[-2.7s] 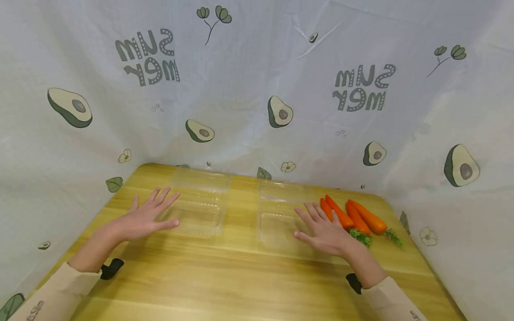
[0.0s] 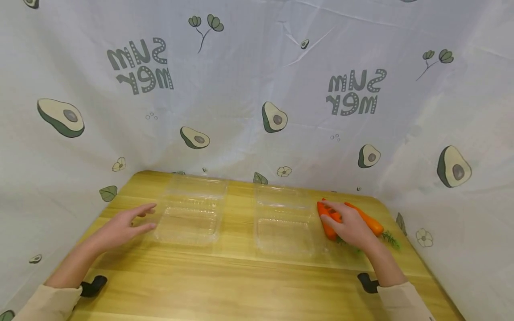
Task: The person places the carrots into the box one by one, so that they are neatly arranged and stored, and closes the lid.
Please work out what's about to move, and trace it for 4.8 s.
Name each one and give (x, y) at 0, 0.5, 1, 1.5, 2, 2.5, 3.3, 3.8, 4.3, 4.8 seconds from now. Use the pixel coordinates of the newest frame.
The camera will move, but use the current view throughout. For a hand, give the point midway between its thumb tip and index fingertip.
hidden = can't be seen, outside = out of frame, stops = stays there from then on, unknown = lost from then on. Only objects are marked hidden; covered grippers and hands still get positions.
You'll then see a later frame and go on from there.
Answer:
right hand: (331, 210) (337, 210) (342, 211) (345, 219) (341, 222) (342, 225) (343, 228) (343, 229) (343, 231) (343, 237)

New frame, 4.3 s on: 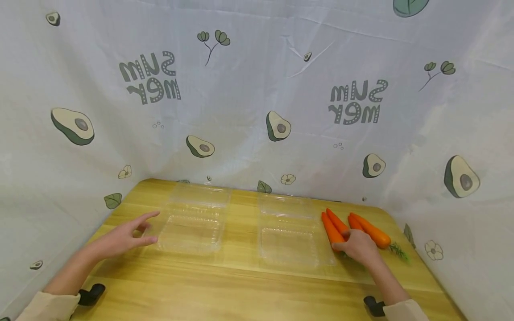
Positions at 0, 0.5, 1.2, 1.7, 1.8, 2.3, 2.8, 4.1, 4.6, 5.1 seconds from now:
orange carrot with green top: (332, 232) (332, 232) (332, 231) (332, 232) (332, 232) (334, 230) (335, 225) (323, 202) (308, 197) (291, 194)
right hand: (349, 242) (349, 248) (350, 250) (352, 248) (352, 248) (351, 245) (352, 237) (340, 212) (326, 206) (309, 202)

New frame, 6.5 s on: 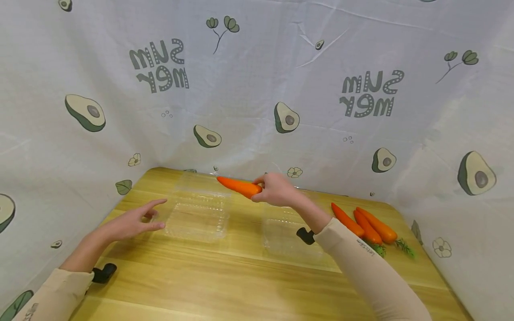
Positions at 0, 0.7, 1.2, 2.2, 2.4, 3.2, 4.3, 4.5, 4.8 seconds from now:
orange carrot with green top: (242, 187) (217, 195) (205, 199) (197, 209) (196, 209) stops
right hand: (261, 194) (237, 200) (225, 202) (217, 214) (218, 215) (220, 218) (211, 215) stops

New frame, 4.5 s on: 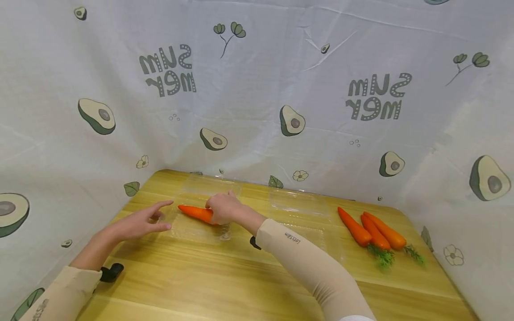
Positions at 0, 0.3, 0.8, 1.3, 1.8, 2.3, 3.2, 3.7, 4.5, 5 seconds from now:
right hand: (217, 217) (216, 215) (226, 213) (239, 213) (257, 217) (278, 220) (309, 222) (325, 223) (348, 224) (358, 224)

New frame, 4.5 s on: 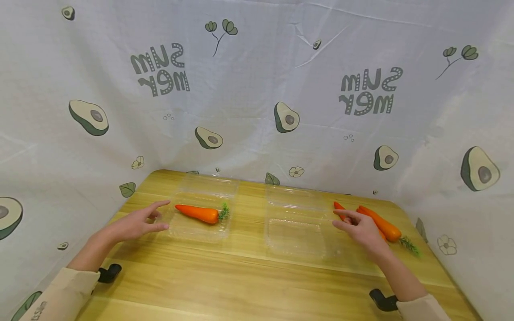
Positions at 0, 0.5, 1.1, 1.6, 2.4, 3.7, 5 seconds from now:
orange carrot with green top: (343, 212) (343, 212) (343, 212) (343, 212) (343, 212) (343, 212) (335, 223)
right hand: (344, 218) (354, 218) (365, 221) (372, 223) (371, 227) (368, 234) (366, 239)

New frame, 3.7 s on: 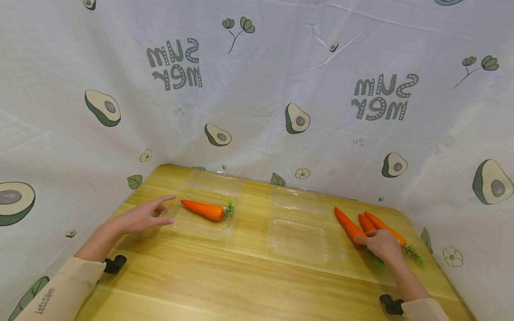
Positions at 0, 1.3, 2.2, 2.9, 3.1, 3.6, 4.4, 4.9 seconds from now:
orange carrot with green top: (351, 228) (352, 229) (355, 220) (354, 213) (352, 210) (342, 205) (322, 196) (314, 192)
right hand: (373, 240) (371, 246) (377, 234) (374, 228) (373, 223) (363, 218) (342, 208) (334, 204)

